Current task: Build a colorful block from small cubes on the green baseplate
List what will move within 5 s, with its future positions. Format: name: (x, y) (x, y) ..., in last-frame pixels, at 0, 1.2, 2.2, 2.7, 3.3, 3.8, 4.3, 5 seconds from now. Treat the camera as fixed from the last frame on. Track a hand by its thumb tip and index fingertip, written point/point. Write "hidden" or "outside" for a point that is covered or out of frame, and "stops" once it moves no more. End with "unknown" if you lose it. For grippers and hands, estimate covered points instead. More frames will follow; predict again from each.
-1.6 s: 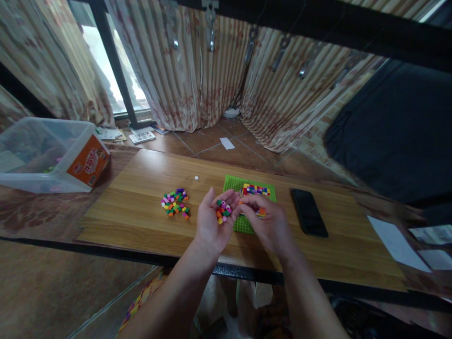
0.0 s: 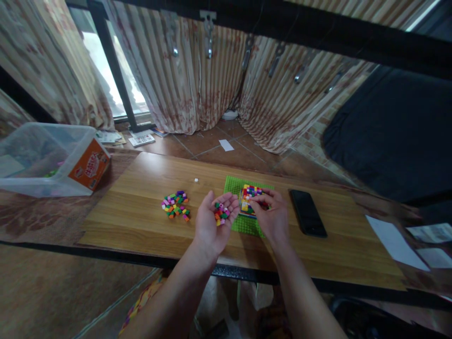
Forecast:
left hand: (214, 193)/(228, 194) (217, 195)/(231, 197) (225, 199)/(231, 200) (225, 199)/(231, 200) (222, 199)/(229, 199) (222, 198)/(229, 199) (220, 197)/(229, 198) (213, 190)/(232, 192)
right hand: (253, 201)/(251, 201) (250, 199)/(248, 198) (255, 198)/(248, 197) (250, 200)/(242, 199) (249, 199)/(240, 202) (255, 194)/(255, 188) (249, 196)/(254, 188) (233, 209)/(224, 206)

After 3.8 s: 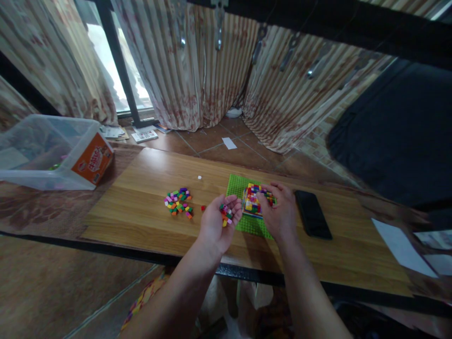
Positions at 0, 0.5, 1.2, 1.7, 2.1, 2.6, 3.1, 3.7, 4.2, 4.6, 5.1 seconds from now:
handful of small colorful cubes: (227, 215) (226, 214) (227, 212) (223, 212) (229, 216) (239, 214) (240, 213) (240, 214) hidden hidden hidden
small pink cube: hidden hidden (233, 206) (257, 195) (249, 198) stops
left hand: (226, 196)/(233, 197) (224, 195)/(234, 196) (217, 188)/(237, 190) (219, 196)/(229, 196) (232, 200)/(238, 199) (245, 204)/(249, 199) (246, 202)/(250, 202) stops
right hand: (260, 193)/(259, 187) (254, 195)/(258, 187) (238, 208)/(229, 205) (259, 195)/(255, 194) (251, 199)/(242, 196) (253, 197)/(248, 188) (251, 194)/(250, 189) (251, 201)/(247, 200) (254, 198)/(249, 199) stops

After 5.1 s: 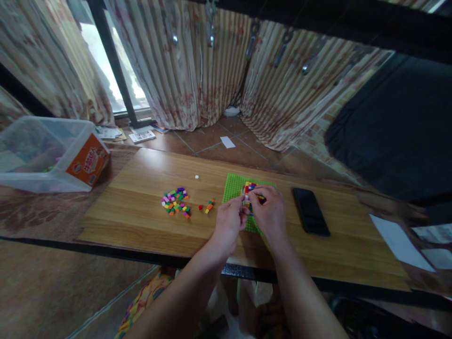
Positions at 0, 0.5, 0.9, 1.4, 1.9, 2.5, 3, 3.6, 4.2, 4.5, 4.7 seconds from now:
handful of small colorful cubes: hidden hidden (228, 205) (232, 206) (232, 213) hidden hidden hidden (231, 209) (234, 211) (235, 212)
small pink cube: hidden hidden hidden (239, 201) (258, 197) (246, 197) (246, 198) (246, 197) hidden hidden hidden
left hand: (245, 198)/(249, 203) (242, 198)/(247, 201) (220, 186)/(234, 186) (223, 185)/(241, 186) (239, 200)/(242, 199) (246, 205)/(249, 200) (247, 207)/(250, 199) (248, 207)/(253, 199) (224, 189)/(238, 189) (226, 189)/(242, 190) (228, 190)/(243, 191)
right hand: (252, 193)/(249, 196) (250, 193)/(248, 196) (246, 196)/(239, 195) (242, 201)/(235, 202) (260, 196)/(256, 198) (248, 199)/(246, 198) (250, 199)/(247, 199) (250, 198)/(247, 199) (246, 202)/(239, 200) (241, 205)/(234, 203) (241, 206)/(237, 208)

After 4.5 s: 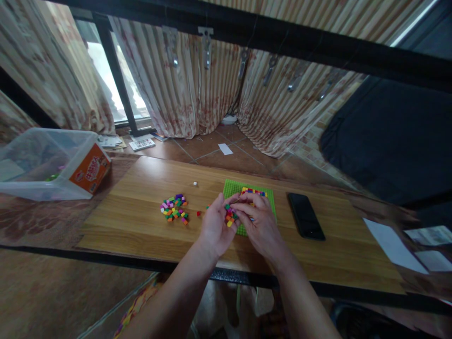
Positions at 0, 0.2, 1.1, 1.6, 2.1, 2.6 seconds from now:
small pink cube: hidden (233, 209) (243, 203) (243, 203) hidden hidden
left hand: (223, 195)/(237, 196) (224, 196)/(239, 196) (235, 206)/(242, 205) (230, 204)/(242, 205) (224, 196)/(234, 207) (232, 199)/(238, 215)
right hand: (237, 210)/(230, 208) (237, 211)/(233, 213) (247, 203)/(246, 204) (247, 204)/(245, 205) (237, 210)/(228, 208) (236, 212)/(230, 215)

